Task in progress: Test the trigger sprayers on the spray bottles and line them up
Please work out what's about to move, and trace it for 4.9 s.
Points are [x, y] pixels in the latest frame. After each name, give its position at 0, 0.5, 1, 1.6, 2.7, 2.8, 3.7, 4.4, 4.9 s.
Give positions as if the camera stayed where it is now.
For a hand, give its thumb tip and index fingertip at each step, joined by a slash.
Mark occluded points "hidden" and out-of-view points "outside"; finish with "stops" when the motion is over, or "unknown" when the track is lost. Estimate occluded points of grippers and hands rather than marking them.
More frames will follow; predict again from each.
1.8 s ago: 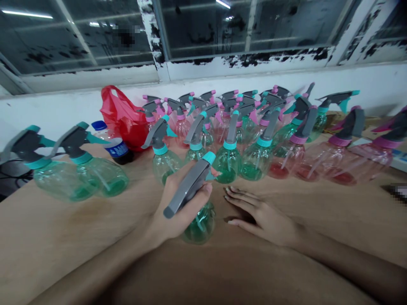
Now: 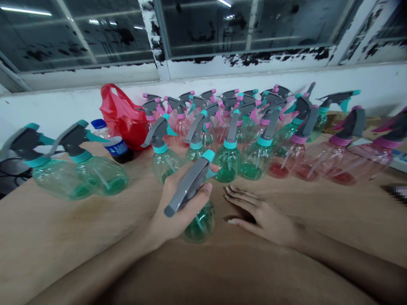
green spray bottle with grey and teal trigger: [194, 205] [194, 205] [194, 204] [194, 204] [194, 204] [194, 204] [194, 204] [193, 209] [143, 229]
left hand: [210, 186]/[216, 173] [210, 186]/[216, 173] [209, 184]/[214, 173] [210, 186]/[216, 173] [210, 184]/[218, 170] [211, 185]/[218, 170] [212, 185]/[213, 182] [213, 189]/[217, 171] [168, 206]/[168, 184]

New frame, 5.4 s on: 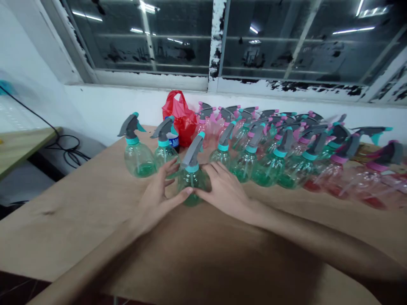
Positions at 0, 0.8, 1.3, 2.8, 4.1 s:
green spray bottle with grey and teal trigger: [191, 175] [194, 154] [193, 149] stops
green spray bottle with grey and teal trigger: [222, 154] [222, 154] [221, 155] [245, 200] [259, 198]
left hand: [192, 189]/[177, 158] [185, 200]/[182, 179] [200, 188]/[198, 174] [280, 192]/[269, 166] [281, 183]/[283, 168]
right hand: [192, 188]/[198, 172] [190, 164]/[200, 150] [227, 158]/[230, 151] [238, 220]/[239, 188] [277, 208]/[266, 194]

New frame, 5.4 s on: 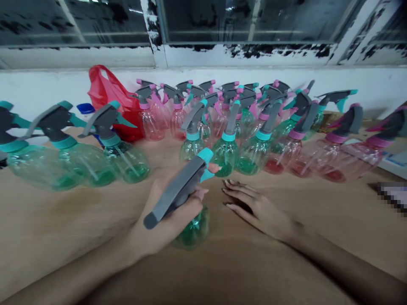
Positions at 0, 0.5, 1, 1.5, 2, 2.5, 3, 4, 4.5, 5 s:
green spray bottle with grey and teal trigger: [187, 208] [186, 209] [186, 210] [184, 209] [183, 205] [183, 206] [183, 206] [179, 203] stops
left hand: [203, 188]/[217, 183] [201, 191]/[214, 184] [201, 192]/[213, 201] [197, 194]/[211, 191] [199, 190]/[214, 173] [199, 188]/[216, 178] [199, 188]/[215, 181] [193, 185]/[202, 190] [193, 190]/[205, 190] unknown

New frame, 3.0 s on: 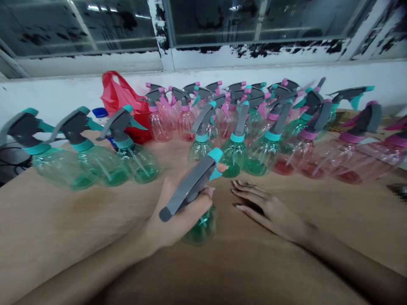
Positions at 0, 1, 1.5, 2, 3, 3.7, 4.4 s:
left hand: [211, 187]/[226, 181] [205, 185]/[213, 190] [204, 189]/[216, 190] unknown

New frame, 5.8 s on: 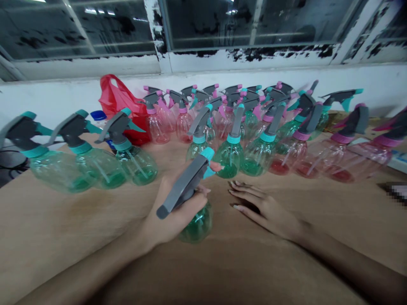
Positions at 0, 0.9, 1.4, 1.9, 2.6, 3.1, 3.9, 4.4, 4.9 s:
green spray bottle with grey and teal trigger: [191, 202] [189, 207] [191, 203] [191, 203] [191, 204] [189, 209] [195, 205] [190, 197] [171, 167]
left hand: [203, 190]/[207, 195] [204, 193]/[213, 191] [206, 188]/[207, 194] [205, 188]/[209, 195] [206, 188]/[214, 196] [205, 195]/[217, 191] [206, 186]/[211, 186] [207, 186]/[196, 155] [145, 213]/[143, 193]
right hand: [239, 209]/[229, 192] [239, 209]/[229, 193] [239, 209]/[228, 193] [239, 209]/[228, 193] [239, 209]/[229, 192] [238, 209]/[229, 192] [227, 231]/[222, 196] [179, 239]/[194, 189] [161, 189]/[176, 163]

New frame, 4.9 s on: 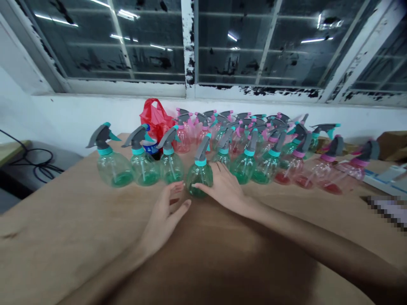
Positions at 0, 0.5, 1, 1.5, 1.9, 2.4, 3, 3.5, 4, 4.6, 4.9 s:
green spray bottle with grey and teal trigger: [200, 169] [197, 158] [196, 156] [196, 152] stops
green spray bottle with grey and teal trigger: [223, 157] [223, 157] [223, 157] [223, 154] [223, 153] [233, 170] [261, 197] [266, 203] [260, 199] [257, 194] [259, 194]
left hand: [188, 199]/[184, 185] [188, 207]/[191, 199] [194, 201]/[198, 194] [233, 164]/[217, 150] [234, 158]/[217, 151] [246, 175]/[222, 173] [278, 210]/[246, 198] [290, 195]/[281, 173] [271, 187]/[281, 172] [267, 184]/[274, 175] [268, 185]/[276, 175]
right hand: [196, 184]/[206, 166] [193, 171]/[202, 154] [201, 173]/[204, 155] [250, 206]/[245, 196] [278, 211]/[270, 202] [272, 213]/[266, 197] [262, 228]/[258, 187] [259, 245]/[250, 193] [249, 237]/[249, 192] [264, 229]/[253, 190] [267, 202]/[261, 192]

